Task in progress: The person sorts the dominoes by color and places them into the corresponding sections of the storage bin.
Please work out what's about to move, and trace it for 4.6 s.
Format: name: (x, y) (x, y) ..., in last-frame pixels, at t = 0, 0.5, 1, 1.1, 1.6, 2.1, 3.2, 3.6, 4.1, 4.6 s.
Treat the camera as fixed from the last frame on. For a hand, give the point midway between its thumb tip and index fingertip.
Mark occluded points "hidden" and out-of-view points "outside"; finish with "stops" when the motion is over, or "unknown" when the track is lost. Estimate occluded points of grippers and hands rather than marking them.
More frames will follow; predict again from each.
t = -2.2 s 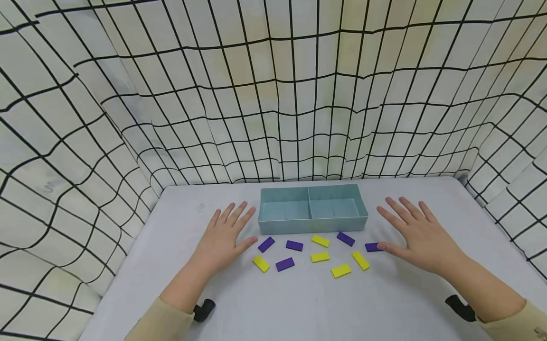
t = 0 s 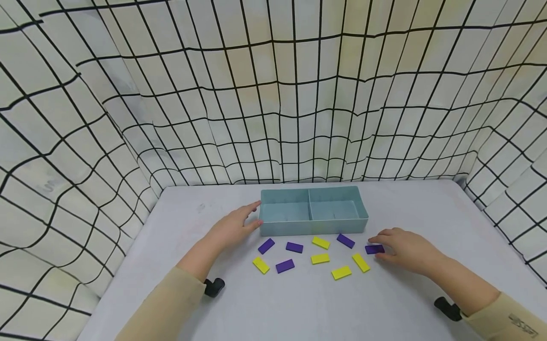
purple domino: (374, 249) (375, 249) (375, 249) (374, 249) (375, 249) (375, 247) (372, 224) (357, 217) (337, 210) (314, 209)
right hand: (361, 252) (363, 251) (364, 251) (363, 250) (364, 252) (364, 250) (361, 227) (346, 220) (327, 212) (303, 211)

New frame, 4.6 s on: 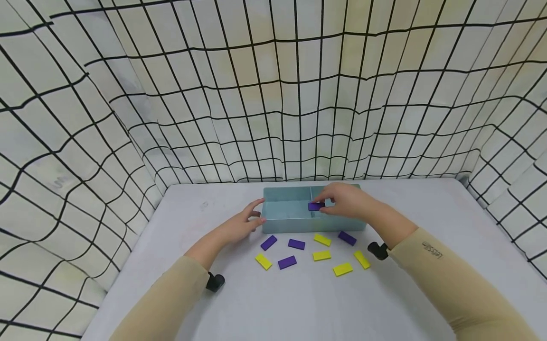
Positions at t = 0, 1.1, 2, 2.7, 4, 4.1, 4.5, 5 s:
purple domino: (316, 207) (287, 206) (282, 213) stops
right hand: (305, 208) (277, 207) (271, 213) (269, 211) (297, 212) (301, 213) (321, 216) (337, 222)

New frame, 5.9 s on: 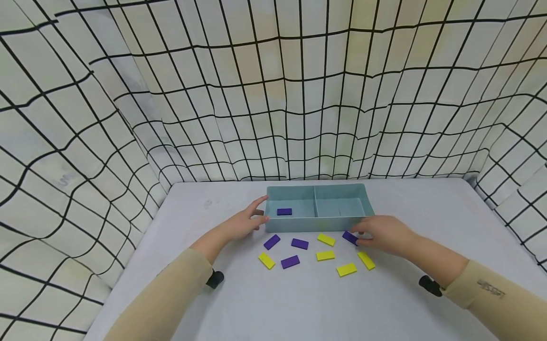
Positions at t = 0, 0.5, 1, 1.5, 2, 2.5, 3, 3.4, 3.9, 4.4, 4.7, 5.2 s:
purple domino: (350, 238) (350, 237) (350, 237) (353, 237) (352, 235) (346, 225) (332, 212) (316, 207) (303, 205) (302, 208) stops
right hand: (343, 241) (341, 242) (339, 243) (341, 243) (340, 241) (335, 230) (321, 215) (304, 211) (292, 209) stops

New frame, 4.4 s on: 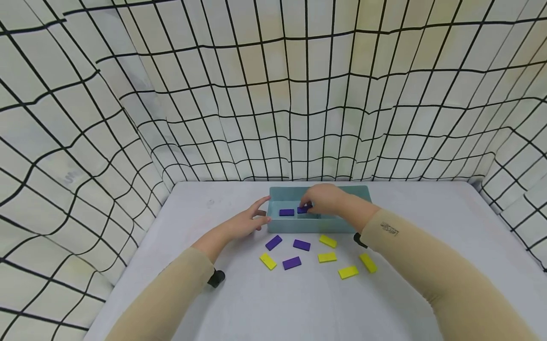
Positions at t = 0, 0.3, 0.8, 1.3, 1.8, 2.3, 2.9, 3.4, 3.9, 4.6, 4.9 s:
right hand: (294, 211) (294, 210) (294, 211) (293, 211) (289, 209) (294, 208) (302, 217) (299, 226) (289, 244) (281, 259) (280, 263)

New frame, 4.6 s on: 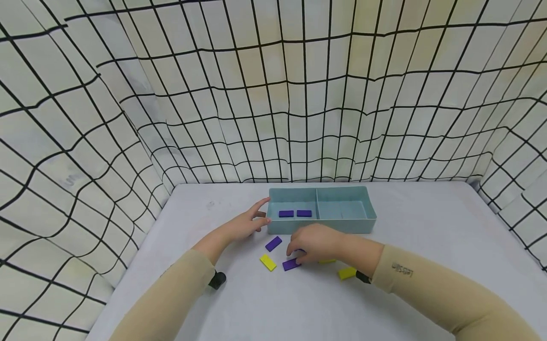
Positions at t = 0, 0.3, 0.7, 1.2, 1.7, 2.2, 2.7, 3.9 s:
purple domino: (291, 264) (291, 264) (291, 264) (291, 260) (294, 242) (303, 210) (300, 202) (302, 207)
right hand: (281, 260) (280, 263) (280, 265) (279, 261) (282, 243) (291, 212) (288, 204) (291, 206)

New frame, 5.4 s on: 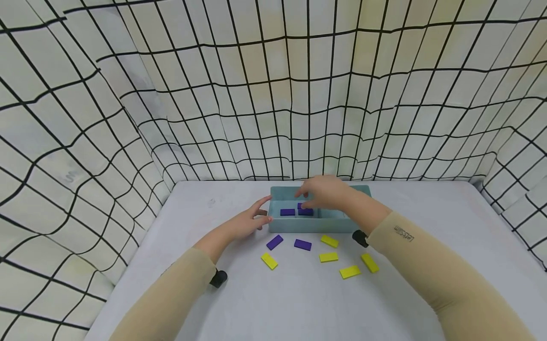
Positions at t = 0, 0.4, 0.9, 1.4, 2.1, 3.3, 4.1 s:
purple domino: (303, 244) (303, 244) (303, 244) (303, 244) (302, 244) (302, 219) (293, 202)
right hand: (288, 205) (286, 220) (286, 238) (290, 247) (290, 249) (289, 223) (280, 205)

